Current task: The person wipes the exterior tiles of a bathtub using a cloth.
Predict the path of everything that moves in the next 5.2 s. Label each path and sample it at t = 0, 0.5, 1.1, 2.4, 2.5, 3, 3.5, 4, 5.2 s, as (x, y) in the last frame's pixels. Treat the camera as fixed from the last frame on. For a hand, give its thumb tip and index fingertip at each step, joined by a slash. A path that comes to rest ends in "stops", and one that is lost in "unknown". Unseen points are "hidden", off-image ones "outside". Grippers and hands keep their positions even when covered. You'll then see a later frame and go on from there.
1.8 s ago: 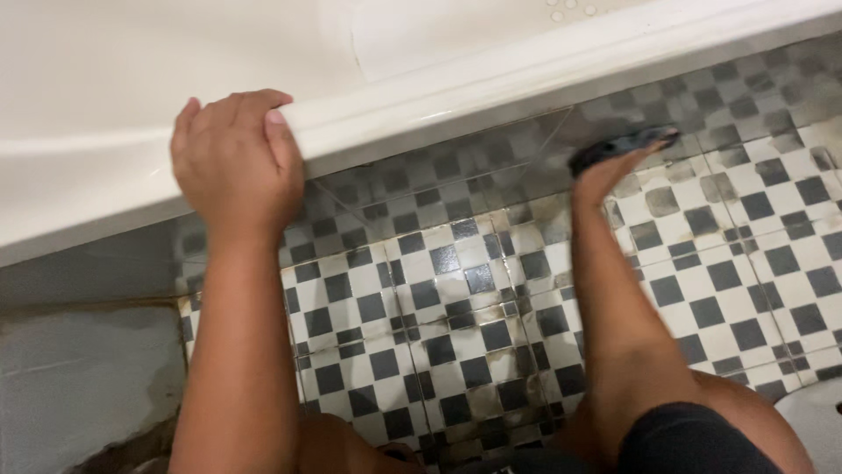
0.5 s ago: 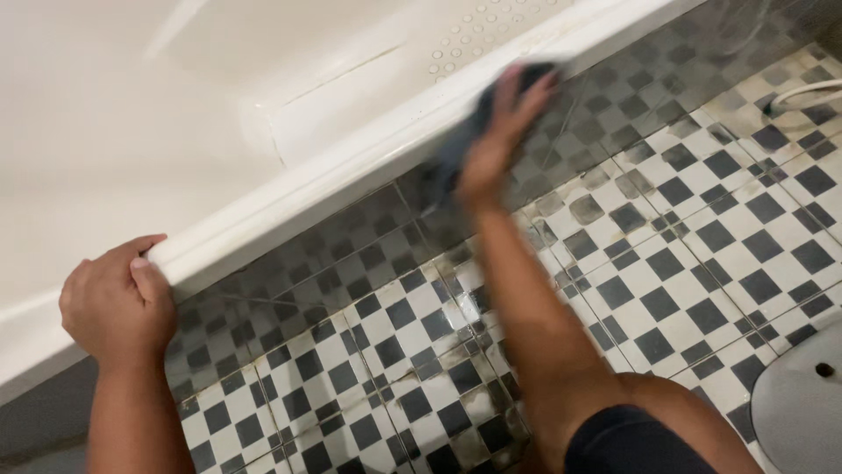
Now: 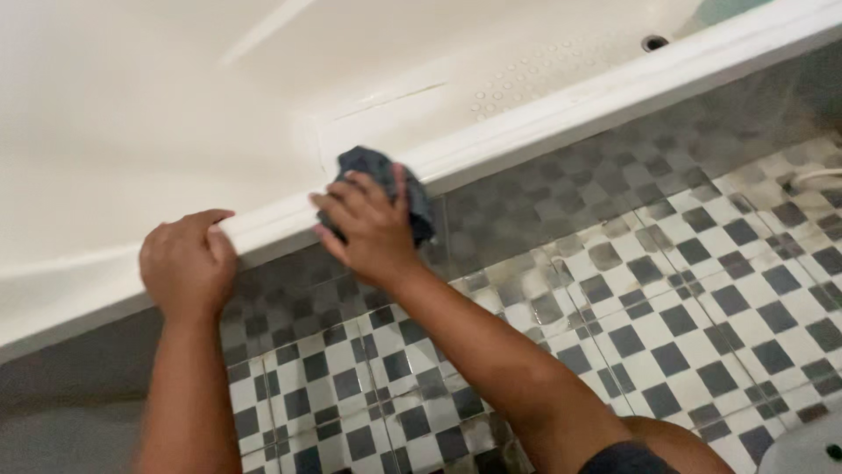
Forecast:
dark gray cloth: (384, 191) (554, 131) (96, 312) (110, 330) (182, 323) (353, 319) (372, 294) (348, 272) (425, 184)
left hand: (210, 232)/(225, 223) (197, 274)/(181, 245) (235, 418)/(191, 397) (215, 417)/(163, 401) (220, 419)/(165, 400) (241, 422)/(192, 392) (255, 416)/(208, 380) (278, 392)/(247, 351) (324, 277)/(308, 221)
right hand: (329, 222)/(330, 190) (537, 94)/(530, 85) (89, 350)/(15, 332) (130, 349)/(72, 365) (195, 345)/(160, 357) (354, 341)/(341, 335) (373, 307)/(343, 312) (368, 274)/(346, 280) (425, 232)/(413, 233)

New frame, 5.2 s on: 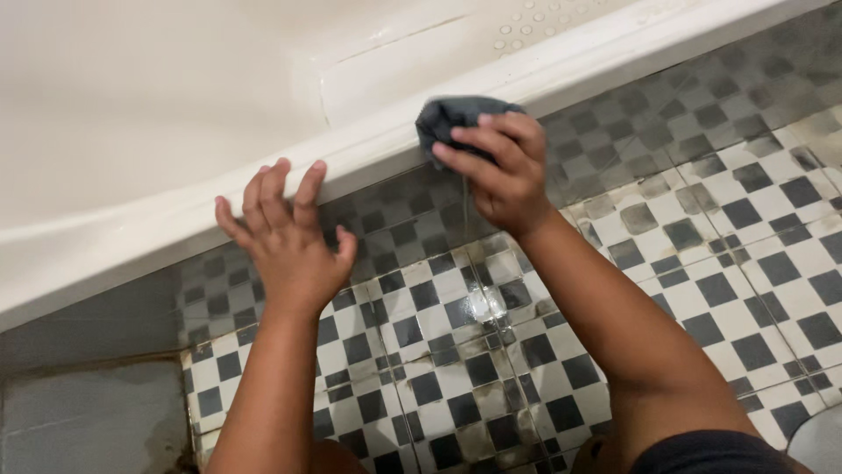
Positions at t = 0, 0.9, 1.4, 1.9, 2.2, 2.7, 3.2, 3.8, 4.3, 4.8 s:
dark gray cloth: (460, 122) (553, 132) (448, 156) (749, 40) (436, 160) (603, 105) (658, 16) (317, 201) (283, 273) (308, 241)
left hand: (343, 235)/(322, 167) (332, 231)/(317, 169) (332, 232)/(308, 176) (326, 247)/(306, 188) (334, 242)/(310, 186) (354, 222)/(313, 175) (336, 264)/(303, 200) (264, 398)/(210, 360) (280, 392)/(234, 357) (286, 394)/(246, 350)
right hand: (460, 182)/(446, 183) (541, 151)/(582, 117) (427, 199)/(429, 161) (712, 74)/(811, 2) (439, 195)/(423, 167) (563, 140)/(622, 96) (655, 84)/(650, 9) (322, 235)/(276, 210) (285, 306)/(258, 305) (324, 272)/(298, 273)

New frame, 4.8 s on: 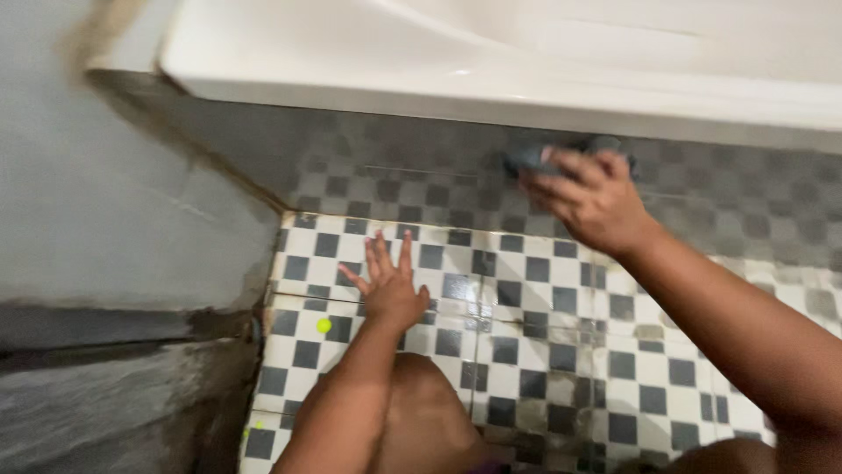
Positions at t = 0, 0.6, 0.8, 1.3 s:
dark gray cloth: (559, 162) (638, 223) (820, 143) (660, 224)
left hand: (424, 291)/(404, 233) (422, 294)/(421, 234) (498, 262)/(522, 206) (736, 102)/(719, 59)
right hand: (551, 198)/(528, 186) (630, 247)/(605, 235) (756, 175)/(767, 162) (658, 237)/(658, 230)

